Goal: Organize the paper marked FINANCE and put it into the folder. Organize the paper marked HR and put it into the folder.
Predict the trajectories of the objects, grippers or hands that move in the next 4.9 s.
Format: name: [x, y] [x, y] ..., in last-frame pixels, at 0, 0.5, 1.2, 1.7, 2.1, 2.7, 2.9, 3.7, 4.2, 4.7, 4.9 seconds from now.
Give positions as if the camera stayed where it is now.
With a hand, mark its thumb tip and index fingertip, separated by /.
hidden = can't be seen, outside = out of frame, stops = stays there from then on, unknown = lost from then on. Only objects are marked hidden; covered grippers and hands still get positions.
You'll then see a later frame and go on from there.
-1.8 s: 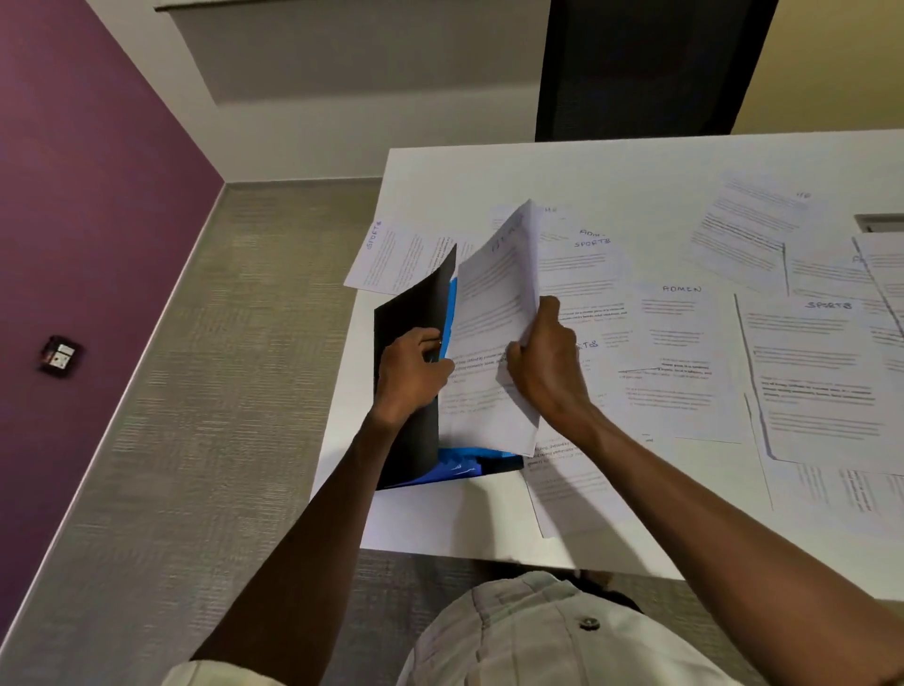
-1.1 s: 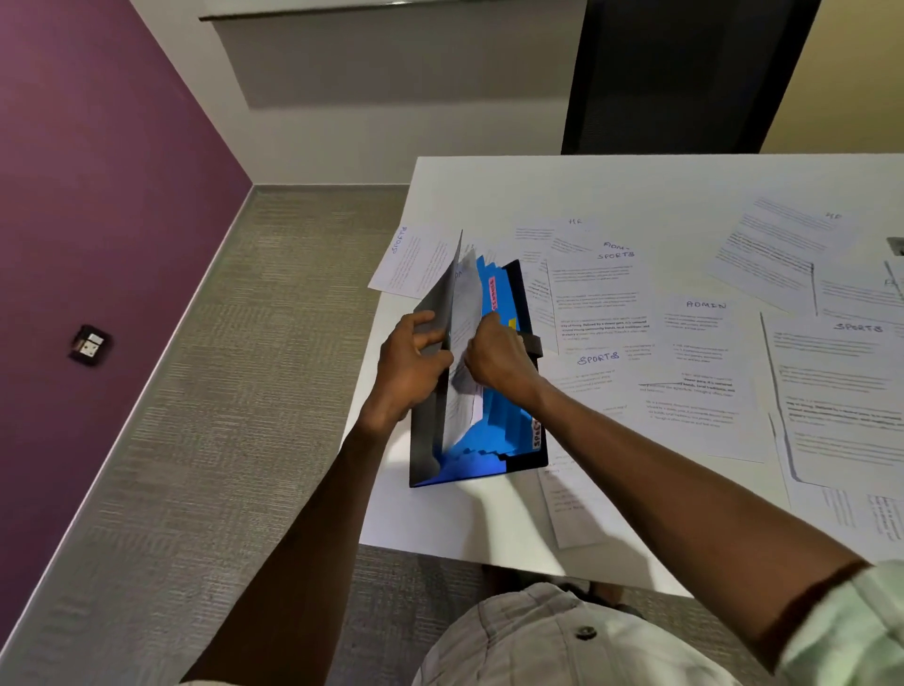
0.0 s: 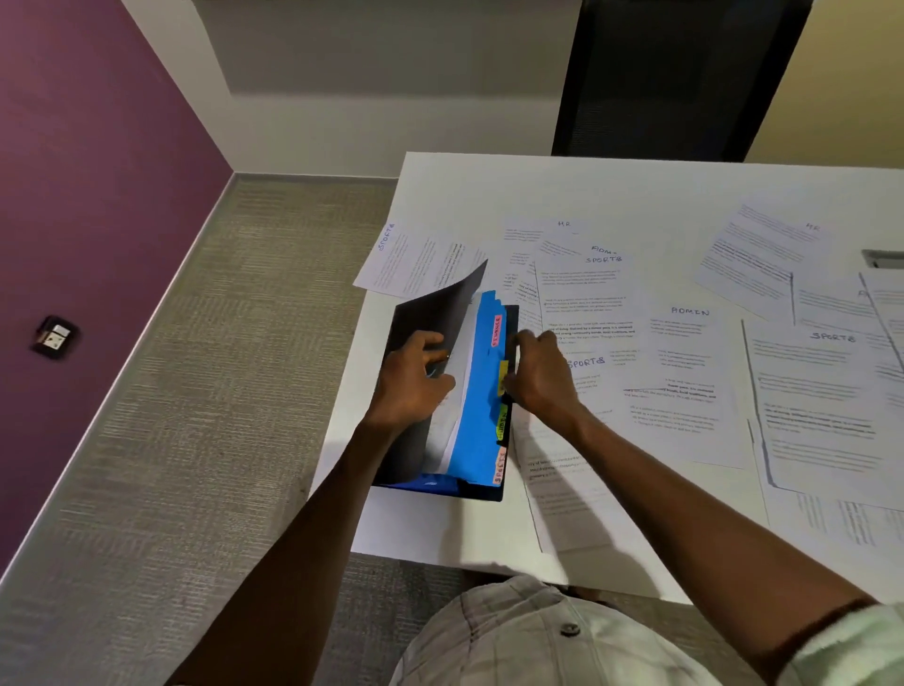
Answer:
black expanding folder with blue dividers: [449, 393] [436, 399] [400, 420] [391, 420] stops
paper marked HR: [534, 240] [534, 240] [534, 240] [534, 240] [534, 240] [534, 240] [534, 240] [540, 234] [540, 230] [568, 196] [593, 181]
paper marked SPORTS: [579, 453] [579, 453] [579, 453] [579, 443] [605, 449] [612, 451] [599, 448] [579, 449] stops
left hand: [452, 378]/[437, 335] [433, 387]/[424, 347] [442, 434]/[438, 424] [491, 416]/[488, 397] [529, 407]/[532, 389] [550, 367]/[550, 354] [552, 345]/[543, 325] [559, 317]/[517, 267] [554, 320]/[525, 275] [563, 334]/[533, 286] [560, 338]/[534, 289]
right hand: [506, 375]/[514, 347] [496, 395]/[499, 390] [518, 411]/[510, 392] [597, 437]/[592, 418] [652, 450]/[653, 451] [655, 376]/[653, 365] [640, 353]/[639, 343] [578, 229]/[587, 222] [579, 232]/[579, 227] [605, 185]/[606, 175] [631, 156]/[633, 151]

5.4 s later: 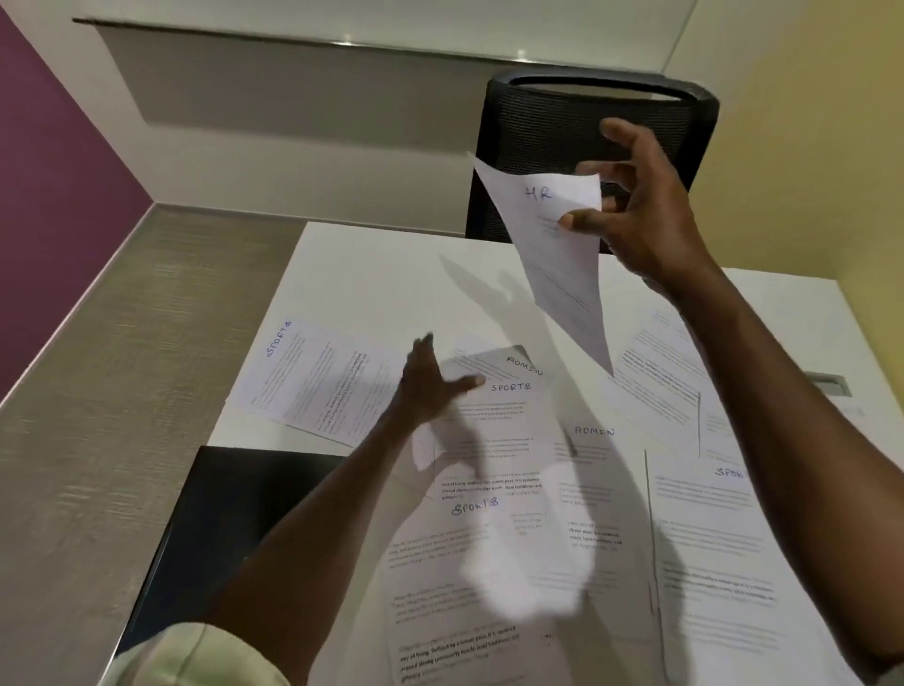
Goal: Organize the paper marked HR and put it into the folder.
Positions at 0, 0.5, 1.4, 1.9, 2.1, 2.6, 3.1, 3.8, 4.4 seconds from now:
paper marked HR: [558, 255] [609, 338] [346, 459] [389, 535] [379, 534] [376, 529] [437, 519] [464, 508] [535, 535]
paper marked HR: hidden hidden hidden hidden [541, 640] [522, 651] outside outside [759, 628]
left hand: [483, 380]/[425, 335] [512, 372]/[505, 367] [314, 501]/[316, 492] [340, 555]/[344, 543] [328, 556]/[332, 544] [324, 545]/[330, 526] [388, 520]/[391, 504] [418, 512]/[416, 486] [517, 539]/[519, 505]
right hand: [563, 216]/[605, 129] [747, 224]/[736, 206] [564, 603]/[594, 588] [559, 636]/[578, 616] [567, 651]/[585, 635] [547, 645]/[600, 643] outside outside outside

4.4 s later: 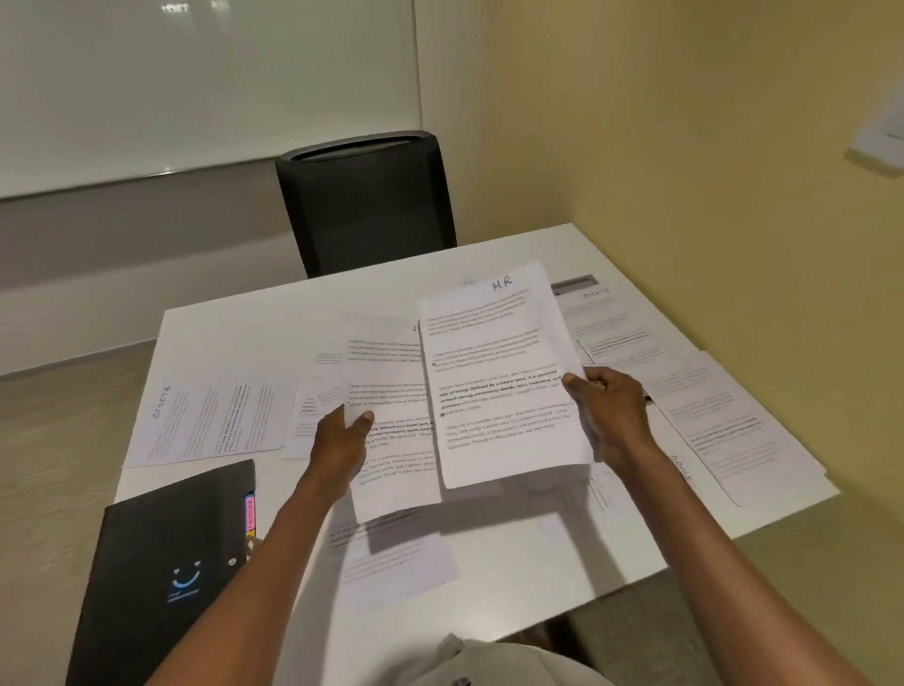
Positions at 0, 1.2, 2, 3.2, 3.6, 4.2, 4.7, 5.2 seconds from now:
paper marked HR: [388, 417] [445, 440] [414, 404] [445, 382] [460, 377] [439, 383] [433, 381] [450, 384]
paper marked SPORTS: [541, 408] [541, 408] [541, 408] [541, 408] [541, 408] [541, 408] [521, 405] [521, 406]
paper marked ADMIN: [620, 471] [620, 471] [619, 478] [577, 479] [566, 506] [551, 522] stops
paper marked ADMIN: [539, 331] [539, 331] [539, 331] [539, 331] [539, 331] [517, 335] [527, 326] [550, 328]
left hand: [368, 414]/[367, 398] [443, 460]/[415, 446] [401, 413]/[374, 418] [439, 395]/[414, 383] [451, 391]/[435, 375] [432, 395]/[415, 383] [427, 392]/[409, 382] [440, 393]/[419, 382]
right hand: [565, 378]/[567, 378] [482, 440]/[480, 420] [598, 451]/[639, 442] [602, 461]/[625, 434] [593, 456]/[592, 431] [569, 419]/[568, 412] [565, 412]/[579, 398] [571, 480]/[596, 457]

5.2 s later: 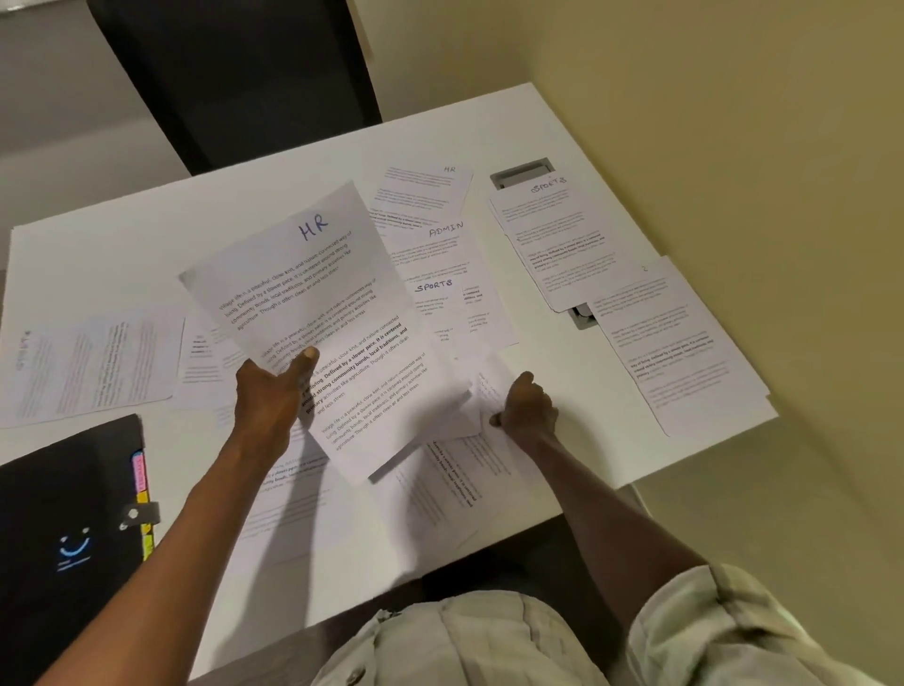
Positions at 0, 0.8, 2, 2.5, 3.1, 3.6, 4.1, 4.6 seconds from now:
paper marked HR: [332, 332] [360, 314] [450, 280] [439, 284] [498, 377] [513, 229] [497, 302] [464, 284]
paper marked HR: [678, 347] [678, 347] [619, 399] [672, 397] [549, 295] hidden hidden hidden
paper marked ADMIN: [459, 467] [508, 431] stops
left hand: [313, 347]/[293, 331] [338, 321]/[324, 304] [435, 294]/[416, 278] [420, 284]/[404, 279] [493, 296]/[508, 302] [484, 252]/[469, 236] [484, 327]/[462, 313] [438, 287]/[419, 282]
right hand: [492, 421]/[522, 394] [576, 364]/[605, 356] [620, 390]/[656, 353] [702, 371]/[701, 356] [592, 262]/[595, 239] [558, 236]/[564, 219] [534, 311]/[533, 291] [596, 288]/[606, 281]

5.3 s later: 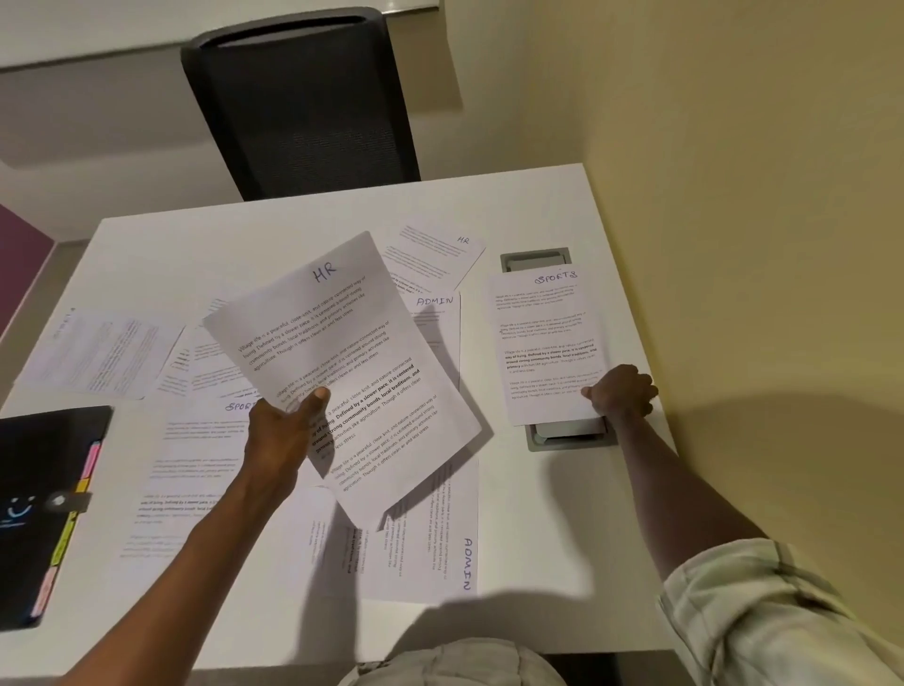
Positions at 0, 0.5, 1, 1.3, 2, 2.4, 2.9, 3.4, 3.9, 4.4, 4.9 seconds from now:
paper marked HR: [349, 376] [343, 375] [358, 361] [368, 357] [364, 373] [367, 370] [364, 377] [381, 379] [372, 394] [323, 388] [370, 327]
paper marked HR: hidden hidden [575, 368] [590, 371] [576, 349] [571, 345] [576, 310] [563, 234] [391, 280] [403, 366] hidden
paper marked SPORTS: [551, 344] [555, 347] [556, 376] [552, 378] [533, 411] stops
left hand: [323, 388]/[312, 374] [320, 385]/[306, 371] [336, 372]/[325, 357] [345, 370]/[337, 356] [341, 377]/[332, 362] [341, 376]/[331, 361] [335, 378]/[324, 365] [346, 371]/[339, 358] [346, 373]/[347, 367] [348, 371]/[357, 362] [341, 330]/[343, 310]
right hand: [584, 392]/[623, 383] [600, 385]/[633, 377] [639, 416]/[641, 419] [624, 419]/[629, 415] [592, 399]/[639, 398] [592, 400]/[622, 391] [609, 366]/[617, 360] [598, 296]/[617, 280] [464, 285]/[480, 256] [431, 363]/[484, 342] [412, 327]/[423, 308]

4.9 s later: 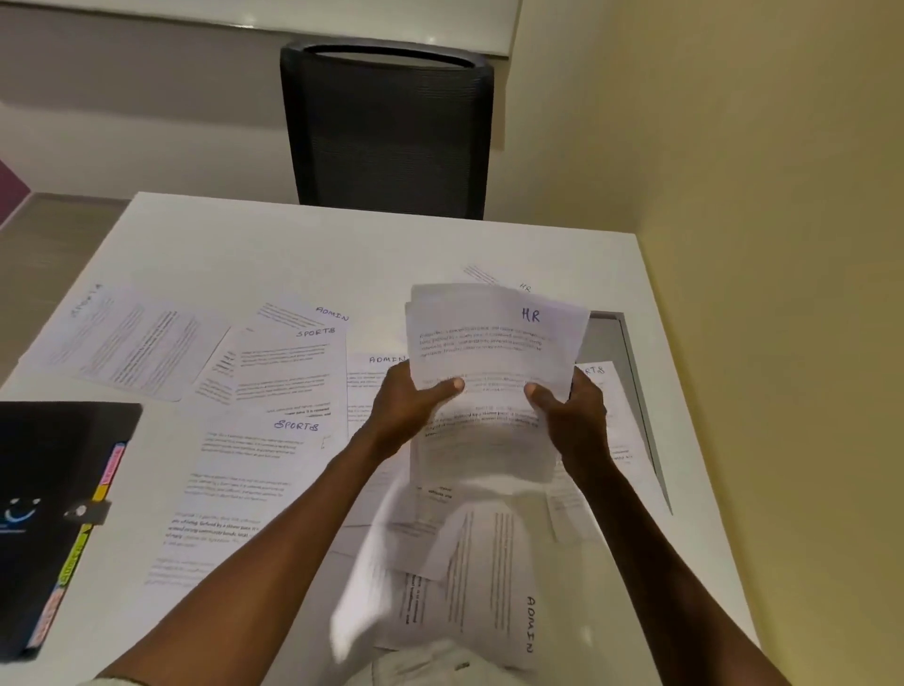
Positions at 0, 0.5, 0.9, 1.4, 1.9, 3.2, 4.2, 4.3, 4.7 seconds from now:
paper marked HR: [487, 379] [475, 369] [435, 322] [392, 309] [391, 308] [375, 335] [554, 455] [577, 472] [591, 557]
paper marked HR: [492, 277] [492, 277] [492, 277] [492, 298] [489, 298] [501, 287] hidden hidden hidden
left hand: [465, 379]/[457, 356] [448, 388]/[437, 356] [418, 331]/[408, 335] [375, 318]/[362, 311] [376, 319]/[366, 311] [399, 321]/[392, 313] [493, 446]/[498, 426] [511, 461]/[516, 437] [551, 568]/[541, 536]
right hand: [530, 385]/[540, 368] [494, 387]/[509, 365] [511, 372]/[514, 357] [501, 307]/[533, 324] [492, 315]/[523, 318] [535, 254]/[554, 229] [602, 464]/[615, 447] [627, 485]/[641, 460] [624, 589]/[639, 558]

